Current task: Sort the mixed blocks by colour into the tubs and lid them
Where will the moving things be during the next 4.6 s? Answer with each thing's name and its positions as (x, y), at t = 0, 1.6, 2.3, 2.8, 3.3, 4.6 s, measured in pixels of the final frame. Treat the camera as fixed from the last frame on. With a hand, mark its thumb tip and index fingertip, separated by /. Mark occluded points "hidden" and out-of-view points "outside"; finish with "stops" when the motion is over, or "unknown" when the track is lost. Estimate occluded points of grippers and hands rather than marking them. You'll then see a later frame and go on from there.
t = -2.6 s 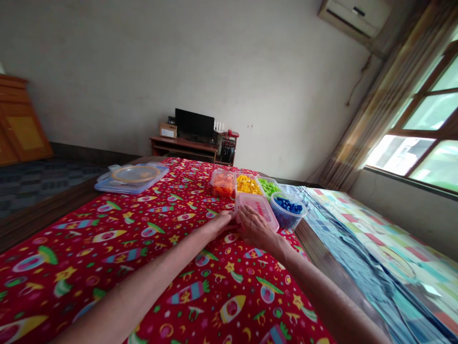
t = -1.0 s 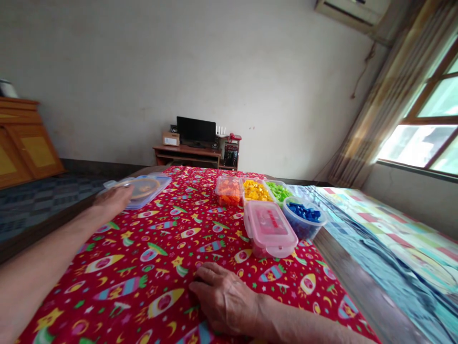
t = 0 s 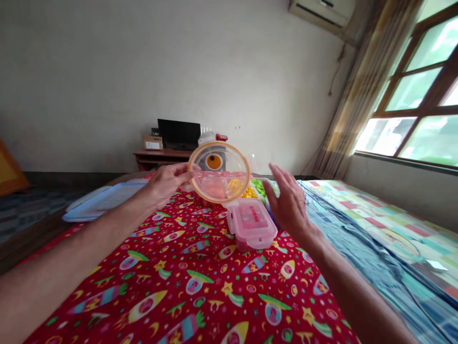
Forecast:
right hand: (264, 187)/(260, 173) (305, 203)/(303, 207) (267, 194)/(267, 190) (271, 194)/(268, 192) (273, 202)/(269, 197) (266, 216)/(272, 232)

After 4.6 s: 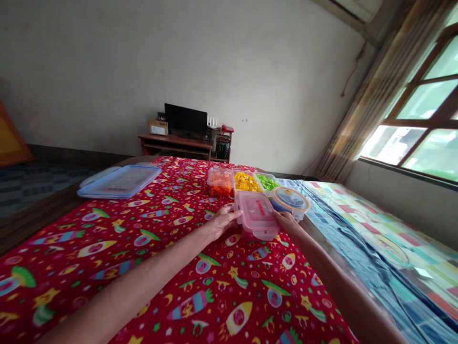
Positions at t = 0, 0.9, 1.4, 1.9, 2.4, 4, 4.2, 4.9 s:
pink-lidded tub of red blocks: (256, 215) (223, 204) (266, 181) (297, 189) stops
clear tub of yellow blocks: (245, 183) (245, 183) (245, 183) (245, 183) (245, 183) (237, 211) (231, 222) (229, 223)
left hand: (246, 211)/(244, 206) (210, 202)/(208, 196) (253, 177)/(250, 174) (287, 182)/(283, 181) (230, 187)/(232, 183) (190, 180)/(195, 177) (149, 185)/(146, 182) (135, 195)/(133, 195)
right hand: (272, 210)/(276, 225) (241, 199)/(248, 212) (284, 174)/(285, 188) (312, 184)/(314, 196) (316, 182)/(315, 192) (232, 240)/(227, 240) (223, 257)/(220, 258) (224, 251)/(224, 252)

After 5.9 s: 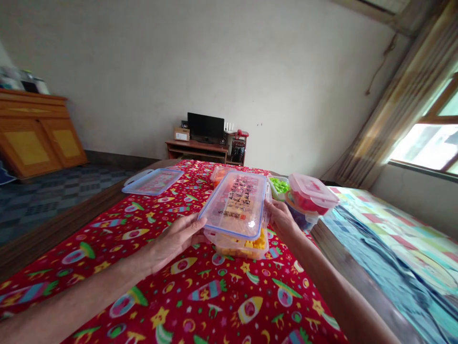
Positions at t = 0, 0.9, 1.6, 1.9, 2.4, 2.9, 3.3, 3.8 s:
blue-rimmed rectangular lid with printed label: (238, 204) (242, 220) stops
left hand: (209, 222)/(213, 222) (213, 217)/(210, 225) (228, 211)/(224, 214) (228, 213)/(223, 214) (231, 215)/(231, 211) (224, 209)/(228, 206) (240, 205)/(239, 196) (239, 207)/(237, 196)
right hand: (264, 200)/(261, 208) (265, 216)/(263, 225) (261, 221)/(257, 216) (259, 215)/(256, 216) (259, 216)/(257, 214) (265, 217)/(260, 216) (245, 207)/(246, 197) (246, 207)/(247, 197)

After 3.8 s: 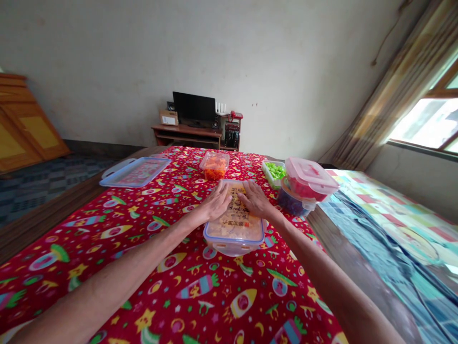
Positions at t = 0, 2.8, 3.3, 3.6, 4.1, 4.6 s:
clear tub of yellow blocks: (235, 223) (236, 221) (234, 221) (235, 221) (235, 220) (244, 189)
blue-rimmed rectangular lid with printed label: (235, 211) (236, 214) (236, 211) (235, 213) (236, 211) (245, 181)
right hand: (238, 196)/(240, 185) (255, 212)/(251, 201) (249, 207)/(247, 193) (252, 206)/(248, 196) (256, 245)/(245, 224) (261, 206)/(259, 188)

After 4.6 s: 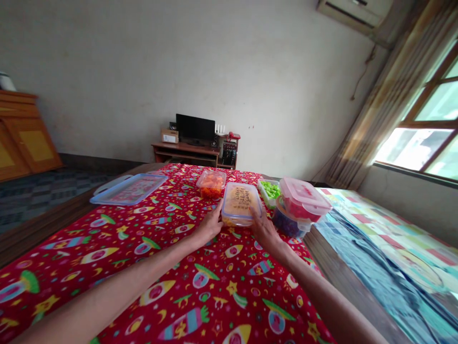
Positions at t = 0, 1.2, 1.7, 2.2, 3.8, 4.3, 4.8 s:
pink-lidded tub of red blocks: (303, 200) (303, 200) (303, 200) (303, 200) (256, 207) (251, 222) (250, 225)
clear tub of yellow blocks: (240, 208) (241, 191) (244, 191) stops
blue-rimmed rectangular lid with printed label: (241, 201) (242, 185) (244, 184) stops
left hand: (227, 222)/(227, 197) (210, 183)/(210, 173) (213, 183)/(213, 175) (200, 182)/(197, 173) (238, 216)/(235, 200) unknown
right hand: (258, 226)/(255, 207) (254, 207)/(253, 190) (256, 207)/(255, 189) (251, 196)/(243, 188) (271, 212)/(270, 217) (262, 221)/(261, 222) (263, 227)/(261, 221)

